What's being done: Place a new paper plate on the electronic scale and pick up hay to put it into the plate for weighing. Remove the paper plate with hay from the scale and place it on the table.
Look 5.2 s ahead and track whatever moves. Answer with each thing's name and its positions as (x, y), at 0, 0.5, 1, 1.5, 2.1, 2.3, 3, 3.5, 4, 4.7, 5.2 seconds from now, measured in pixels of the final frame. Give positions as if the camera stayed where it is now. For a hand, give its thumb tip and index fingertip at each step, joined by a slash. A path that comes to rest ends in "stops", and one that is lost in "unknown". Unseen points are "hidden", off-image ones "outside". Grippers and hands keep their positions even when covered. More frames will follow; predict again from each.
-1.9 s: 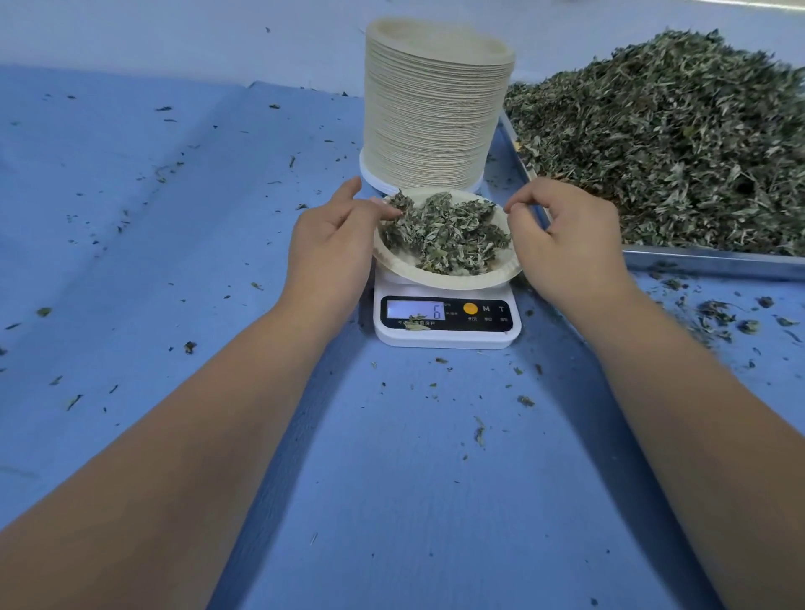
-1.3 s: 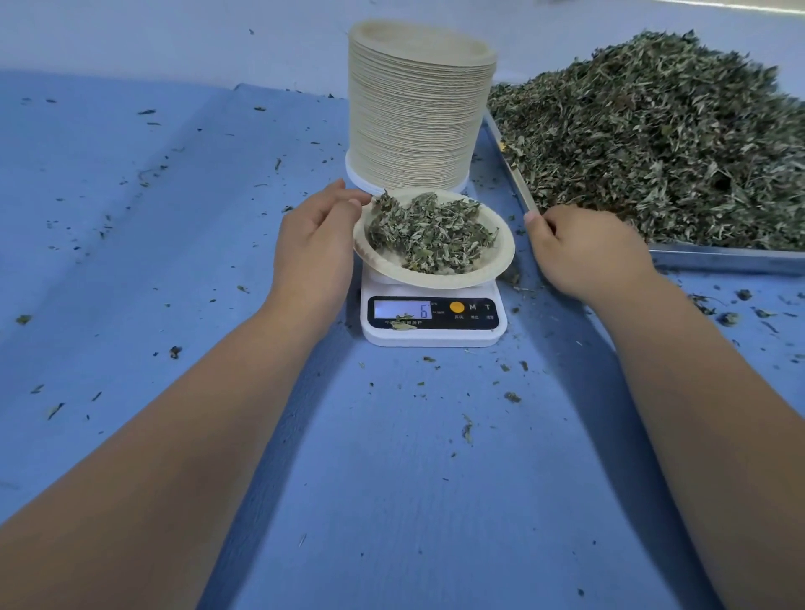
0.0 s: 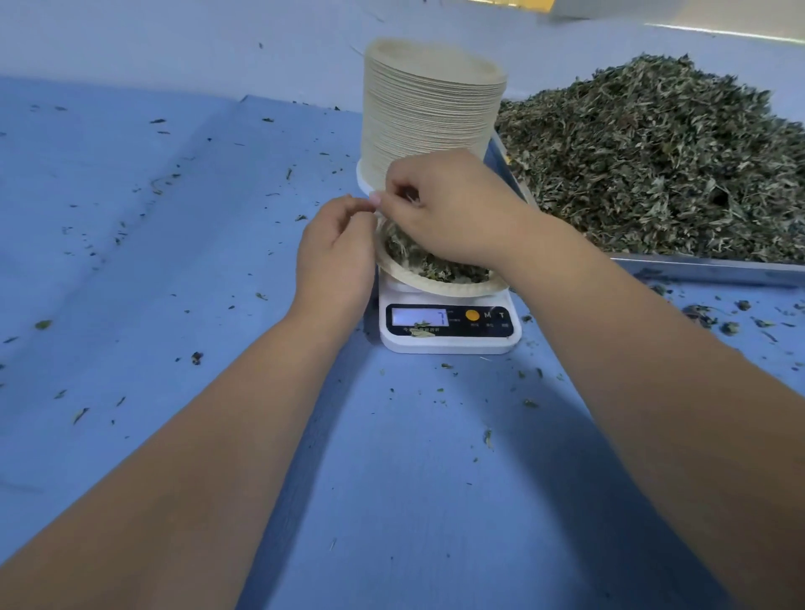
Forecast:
paper plate with hay: (443, 254) (443, 254) (443, 254) (447, 246) (344, 221) (228, 232) outside outside outside outside outside
left hand: (365, 217)/(387, 210) (387, 220)/(394, 209) (380, 212)/(386, 198) (384, 206)/(366, 188) (268, 182)/(281, 175) (132, 197)/(154, 174) outside outside outside outside outside
right hand: (375, 193)/(407, 216) (420, 190)/(430, 199) (554, 201)/(568, 220) (514, 219)/(522, 227) (380, 247)/(405, 251) (249, 319)/(268, 262) outside outside outside outside outside

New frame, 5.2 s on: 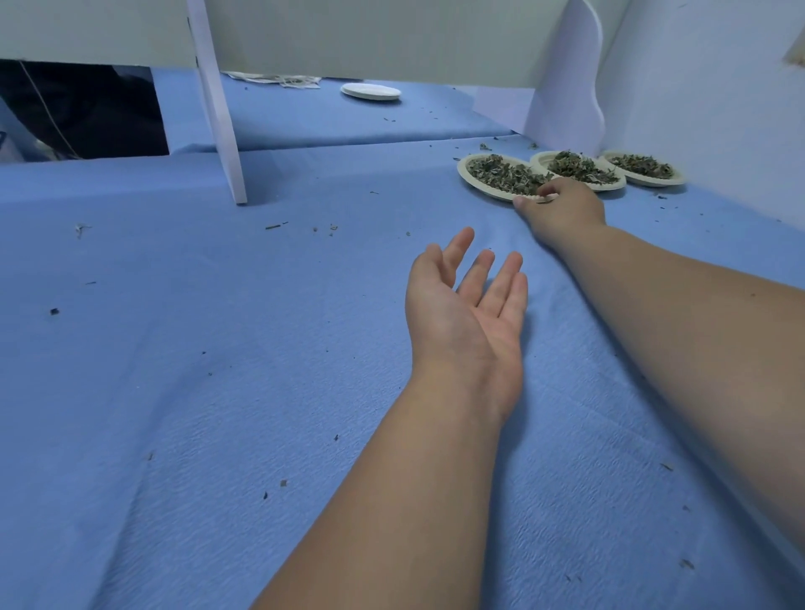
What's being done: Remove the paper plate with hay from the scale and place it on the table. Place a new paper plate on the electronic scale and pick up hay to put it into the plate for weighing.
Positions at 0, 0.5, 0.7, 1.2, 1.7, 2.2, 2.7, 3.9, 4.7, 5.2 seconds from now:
left hand: (441, 247)/(483, 229) (461, 242)/(498, 229) (529, 253)/(552, 236) (769, 408)/(791, 398) outside unknown
right hand: (513, 194)/(534, 194) (529, 225)/(565, 208) (548, 253)/(568, 240) (683, 423)/(667, 374) outside unknown

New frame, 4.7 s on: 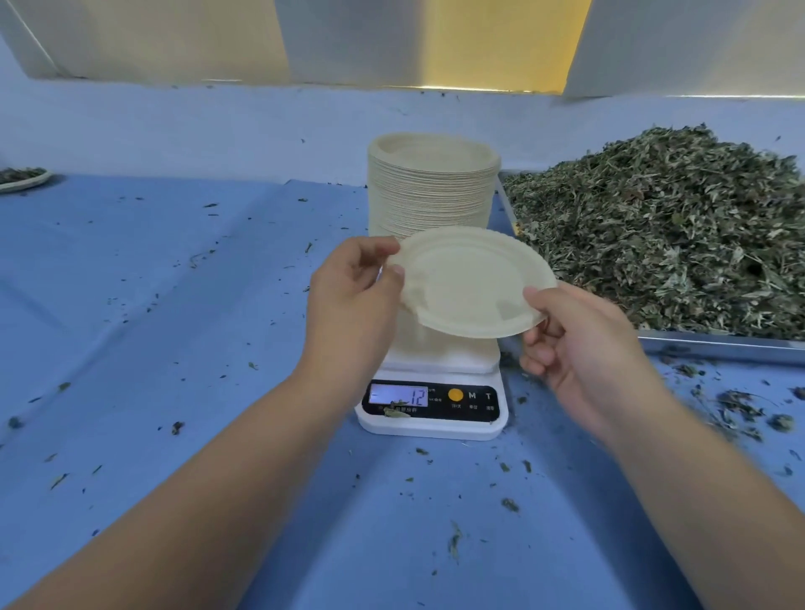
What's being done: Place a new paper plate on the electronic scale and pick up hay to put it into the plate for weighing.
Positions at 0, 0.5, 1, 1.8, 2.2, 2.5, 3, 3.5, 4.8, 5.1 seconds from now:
beige paper plate: (469, 280) (440, 305) (438, 310) stops
left hand: (389, 269)/(400, 247) (361, 287)/(373, 265) (357, 287)/(368, 264) (354, 277)/(373, 274) (355, 278)/(372, 274) (362, 284)/(377, 281) (358, 285)/(376, 277) (347, 284)/(369, 281) (355, 290)/(364, 311) (346, 284)/(361, 276)
right hand: (521, 290)/(529, 305) (514, 310)/(507, 323) (514, 315)/(516, 291) (534, 304)/(514, 301) (534, 307)/(512, 303) (535, 308)/(514, 299) (529, 305)/(524, 292) (537, 254)/(551, 255) (532, 282)/(568, 321) (557, 274)/(570, 302)

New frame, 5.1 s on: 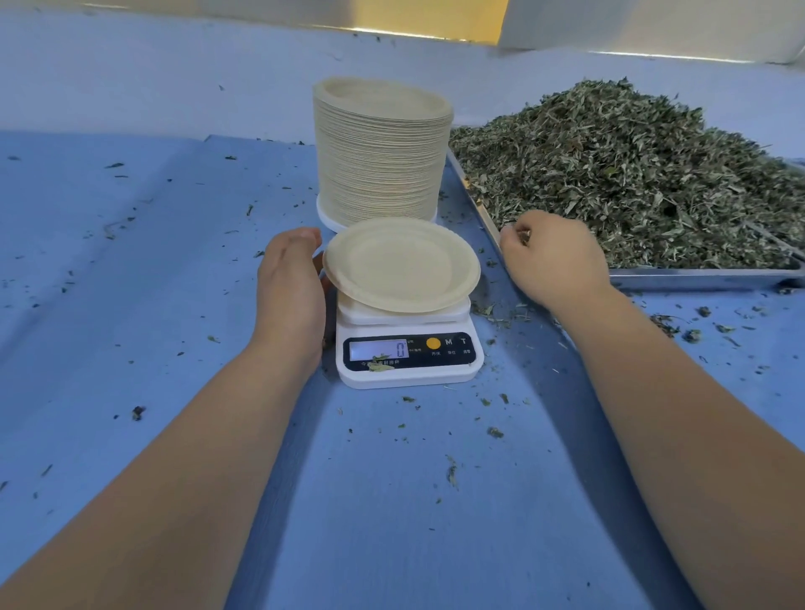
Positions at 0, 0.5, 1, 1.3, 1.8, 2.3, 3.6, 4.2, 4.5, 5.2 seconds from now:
handful of dried hay: (523, 235) (523, 236) (553, 210) (560, 161) (377, 269) (401, 264) stops
left hand: (307, 244)/(322, 234) (305, 241)/(322, 230) (309, 240)/(325, 233) (311, 241)/(327, 232) (317, 244)/(320, 257) (311, 237)/(326, 231) (305, 246)/(317, 237) (310, 245)/(322, 243) (312, 242)/(323, 237) (313, 245)/(326, 237)
right hand: (513, 222)/(525, 249) (511, 228)/(529, 259) (541, 193)/(534, 224) (544, 142)/(527, 172) (353, 229)/(368, 244) (490, 211)/(486, 220) (484, 252)/(524, 278) (485, 252)/(521, 269) (461, 236)/(500, 234) (483, 221)/(512, 250)

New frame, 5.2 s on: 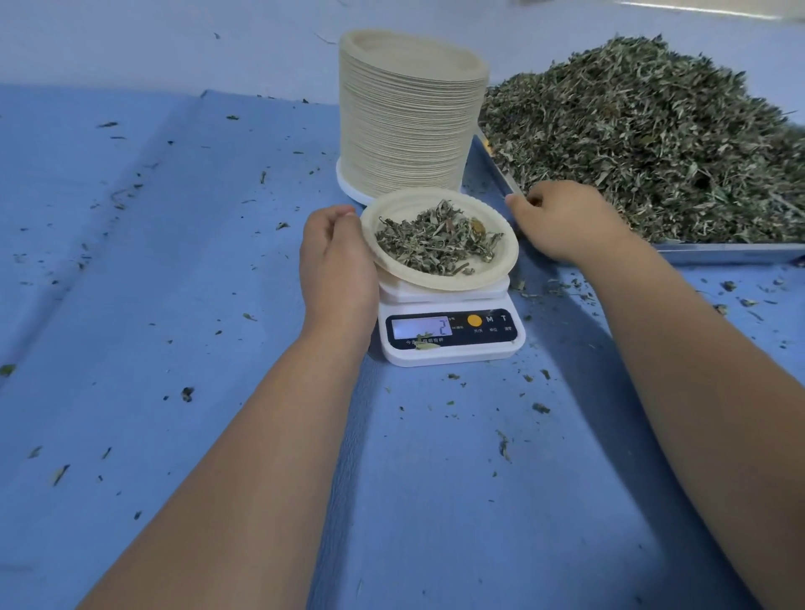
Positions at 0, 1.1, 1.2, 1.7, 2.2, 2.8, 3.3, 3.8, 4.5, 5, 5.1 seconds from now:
handful of dried hay: hidden hidden hidden (571, 198) (567, 153) (426, 155) (471, 150) (451, 168) (436, 163) (432, 156) (435, 139)
right hand: (514, 193)/(541, 223) (511, 207)/(545, 236) (519, 202)/(556, 236) (562, 192)/(561, 211) (551, 141)/(545, 157) (389, 149)/(401, 155) (437, 135)/(459, 156) (401, 158)/(439, 177) (387, 162)/(428, 176) (386, 161)/(417, 173) (394, 135)/(416, 151)

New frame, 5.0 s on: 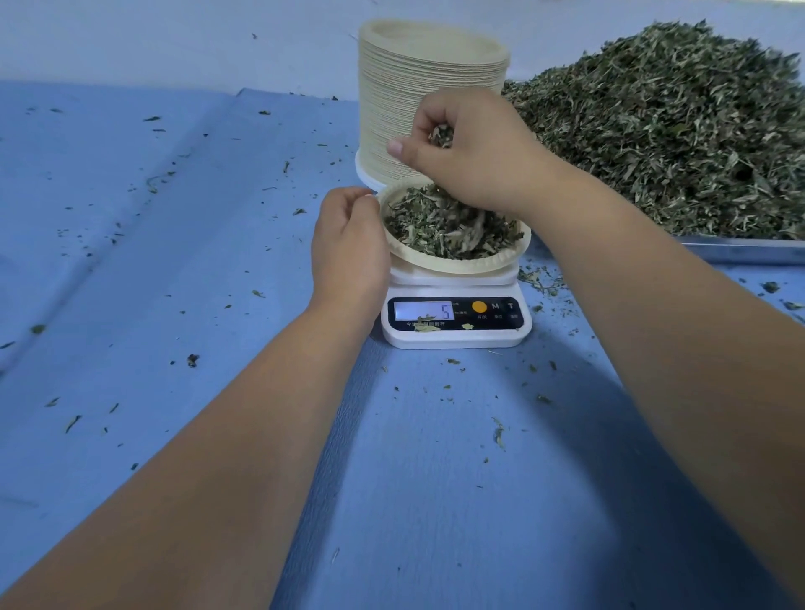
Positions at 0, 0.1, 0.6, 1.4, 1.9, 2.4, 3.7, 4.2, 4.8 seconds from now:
handful of dried hay: (441, 137) (445, 120) (540, 122) hidden hidden hidden hidden hidden hidden
pinch of dried hay: hidden hidden hidden hidden hidden hidden (576, 205) (507, 174) (486, 195)
left hand: (363, 202)/(379, 196) (363, 203)/(378, 196) (367, 205)/(382, 196) (379, 205)/(383, 196) (381, 208)/(383, 197) (382, 211)/(382, 199) (360, 207)/(371, 193) stops
right hand: (394, 142)/(426, 155) (402, 116)/(425, 133) (508, 89)/(518, 133) (466, 226)/(458, 181) (494, 218)/(490, 247) (490, 215)/(479, 251) (574, 165)/(596, 202) (488, 116)/(498, 149) (520, 153)/(511, 160)

